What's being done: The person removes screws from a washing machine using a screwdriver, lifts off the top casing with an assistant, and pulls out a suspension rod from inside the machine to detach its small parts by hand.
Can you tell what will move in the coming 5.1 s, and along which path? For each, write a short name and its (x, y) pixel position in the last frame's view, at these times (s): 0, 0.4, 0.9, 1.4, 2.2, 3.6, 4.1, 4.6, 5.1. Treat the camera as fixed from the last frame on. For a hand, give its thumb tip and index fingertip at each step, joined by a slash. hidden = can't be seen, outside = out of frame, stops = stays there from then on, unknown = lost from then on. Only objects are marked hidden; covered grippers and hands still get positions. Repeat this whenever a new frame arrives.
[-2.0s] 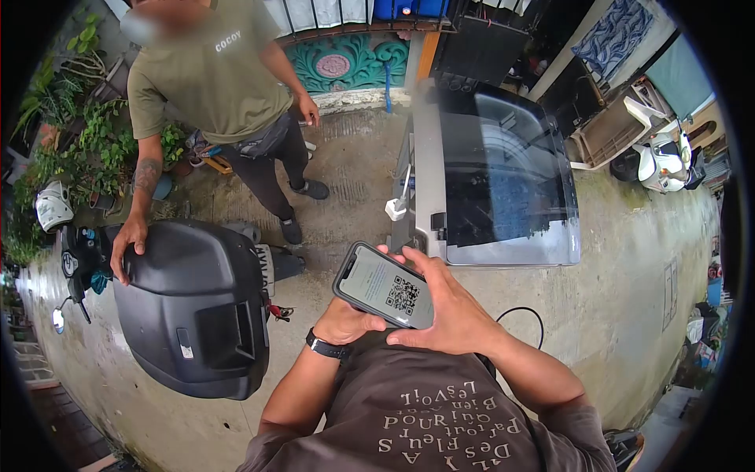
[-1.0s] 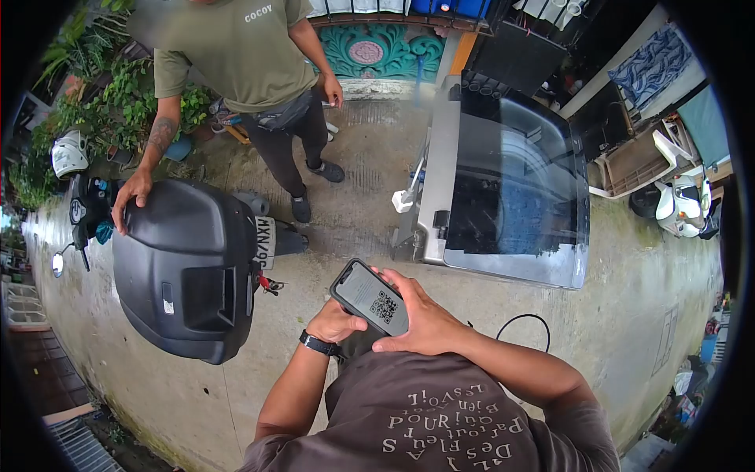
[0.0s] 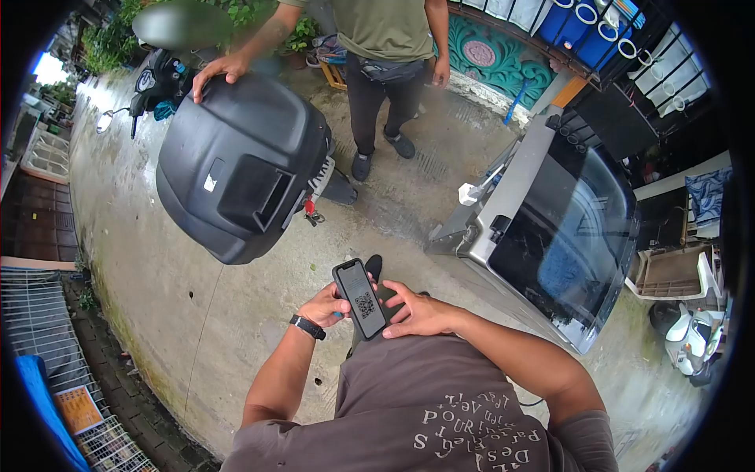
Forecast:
black smartphone: (360, 300) (353, 310) (346, 344) (361, 344) hidden hidden hidden hidden hidden
stubby blue and black screwdriver: hidden hidden hidden hidden (471, 249) (516, 245) (517, 192) (537, 132) (511, 113)
power cord with white plug: (471, 192) (471, 192) (471, 192) (471, 192) (471, 192) (461, 177) (485, 134) (510, 125) (501, 105)
left hand: (347, 307)/(368, 276) (337, 317)/(363, 287) (335, 327)/(361, 336) (369, 320)/(375, 328) (476, 234)/(482, 227) (486, 175)/(492, 173) (507, 129)/(510, 134) (527, 121)/(530, 124) (514, 99)/(515, 106)
right hand: (386, 335)/(389, 282) (388, 333)/(387, 289) (379, 330)/(398, 320) (366, 327)/(375, 325) (456, 257)/(473, 239) (507, 248)/(514, 239) (511, 190)/(517, 188) (532, 130)/(543, 135) (512, 110)/(511, 114)

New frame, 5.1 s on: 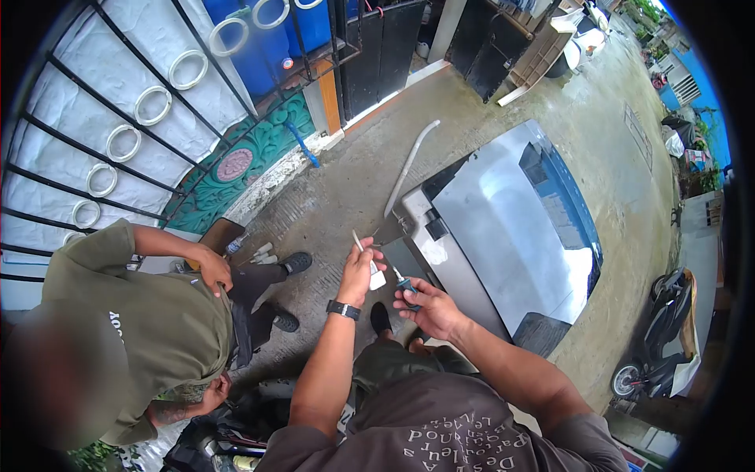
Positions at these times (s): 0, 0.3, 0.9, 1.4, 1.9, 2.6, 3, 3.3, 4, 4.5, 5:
stubby blue and black screwdriver: (406, 288) (406, 297) (381, 249) (379, 238) stops
power cord with white plug: (373, 271) (284, 233) (240, 236) (322, 135) stops
left hand: (371, 249)/(372, 240) (303, 246)/(305, 236) (254, 223)/(257, 234) (338, 225)/(341, 219) (395, 219)/(396, 221) (400, 221)/(400, 221) (397, 221)/(398, 222) (399, 220)/(398, 222) (396, 222)/(398, 223) stops
right hand: (408, 291)/(403, 281) (403, 294)/(402, 286) (383, 244)/(382, 241) (383, 231)/(380, 228) (386, 229)/(385, 223) (388, 231)/(386, 223) (385, 230)/(385, 222) (399, 233)/(388, 226) (396, 231)/(385, 227) (388, 240)/(381, 235) (379, 228)/(383, 236)

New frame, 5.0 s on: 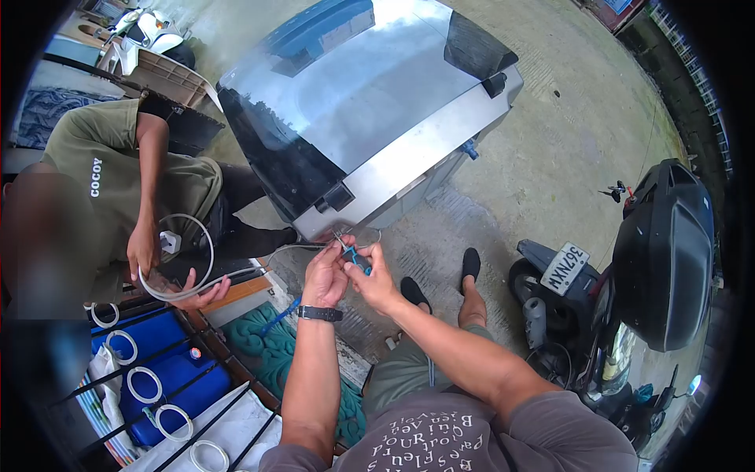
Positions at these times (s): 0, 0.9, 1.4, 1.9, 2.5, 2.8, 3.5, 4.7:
stubby blue and black screwdriver: (355, 257) (347, 250) (349, 249) (355, 254) (354, 254) (358, 255) (526, 131) (524, 125)
left hand: (337, 241)/(345, 239) (331, 241)/(338, 237) (336, 240)/(339, 236) (343, 242)/(345, 236) (328, 240)/(337, 240) (338, 244)/(345, 246) (513, 120)/(513, 119) (510, 113)/(509, 112)
right hand: (346, 264)/(356, 256) (352, 260)/(363, 246) (351, 262)/(363, 245) (354, 272)/(361, 253) (356, 273)/(366, 246) (367, 264)/(376, 248) (526, 129)/(524, 133) (523, 114)/(521, 124)

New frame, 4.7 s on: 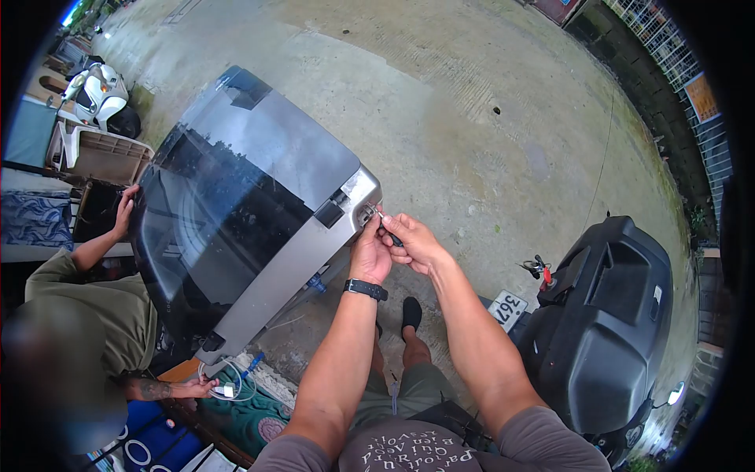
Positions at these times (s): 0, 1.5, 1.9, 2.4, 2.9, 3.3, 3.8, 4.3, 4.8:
stubby blue and black screwdriver: (390, 231) (395, 228) (397, 227) (396, 229) (393, 225) (390, 225) (440, 249) (402, 85) (343, 51)
left hand: (376, 216)/(379, 210) (377, 211)/(382, 209) (375, 216)/(383, 212) (374, 213)/(378, 209) (375, 216)/(380, 206) (375, 216)/(382, 209) (414, 216)/(423, 217) (270, 89)/(280, 81) (314, 68)/(318, 67)
right hand: (388, 218)/(389, 229) (388, 232)/(398, 221) (392, 226)/(400, 216) (393, 228)/(404, 216) (392, 236)/(401, 218) (387, 231)/(399, 217) (432, 234)/(434, 236) (399, 87)/(394, 91) (339, 48)/(336, 59)

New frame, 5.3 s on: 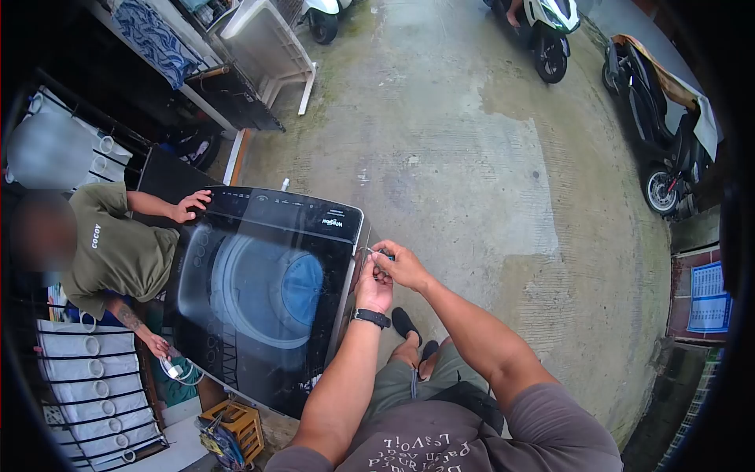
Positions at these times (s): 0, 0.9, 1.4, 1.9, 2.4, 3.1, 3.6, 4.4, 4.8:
left hand: (370, 255)/(373, 261) (362, 250)/(370, 249) (344, 247)/(373, 242) (347, 246)/(370, 242) (346, 249)/(373, 242) (347, 248)/(369, 243) (367, 242)/(374, 240) (369, 250)/(370, 249) (369, 249)/(369, 247)
right hand: (375, 256)/(373, 253) (377, 249)/(372, 244) (377, 239)/(371, 245) (378, 241)/(369, 245) (374, 239)/(369, 244) (374, 238)/(373, 241) (374, 244)/(375, 238) (380, 255)/(386, 247) (385, 245)/(384, 251)

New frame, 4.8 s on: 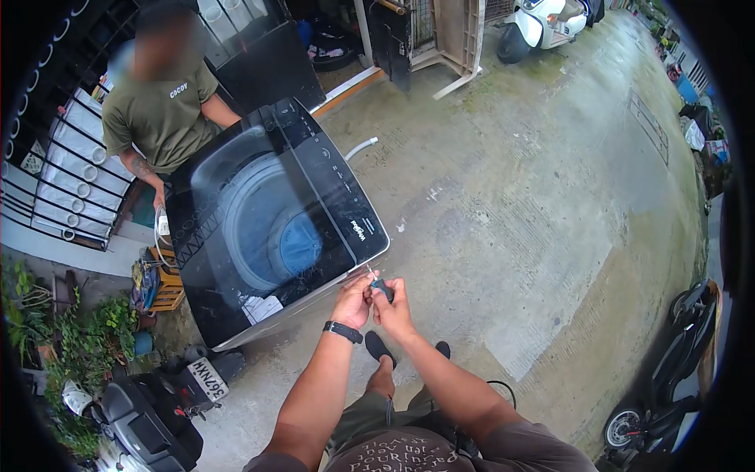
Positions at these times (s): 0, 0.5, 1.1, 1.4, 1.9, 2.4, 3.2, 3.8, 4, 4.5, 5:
stubby blue and black screwdriver: (380, 287) (381, 291) (381, 290) (383, 292) (380, 291) (381, 290) (380, 295) (384, 288) (385, 285) (390, 276) (401, 254)
left hand: (370, 274)/(372, 271) (375, 276)/(378, 276) (376, 271)/(379, 273) (376, 272)/(380, 274) (374, 273)/(375, 274) (373, 271)/(374, 272) (372, 272)/(374, 273) (368, 271)/(371, 269) (367, 269)/(370, 267) (365, 271)/(367, 271) (382, 275)/(387, 280)
right hand: (382, 286)/(378, 288) (373, 290)/(377, 287) (375, 290)/(383, 286) (379, 289)/(383, 287) (372, 289)/(383, 283) (376, 294)/(383, 287) (375, 293)/(384, 286) (379, 293)/(387, 282) (381, 290)/(387, 279) (389, 281)/(391, 268) (400, 268)/(389, 255)

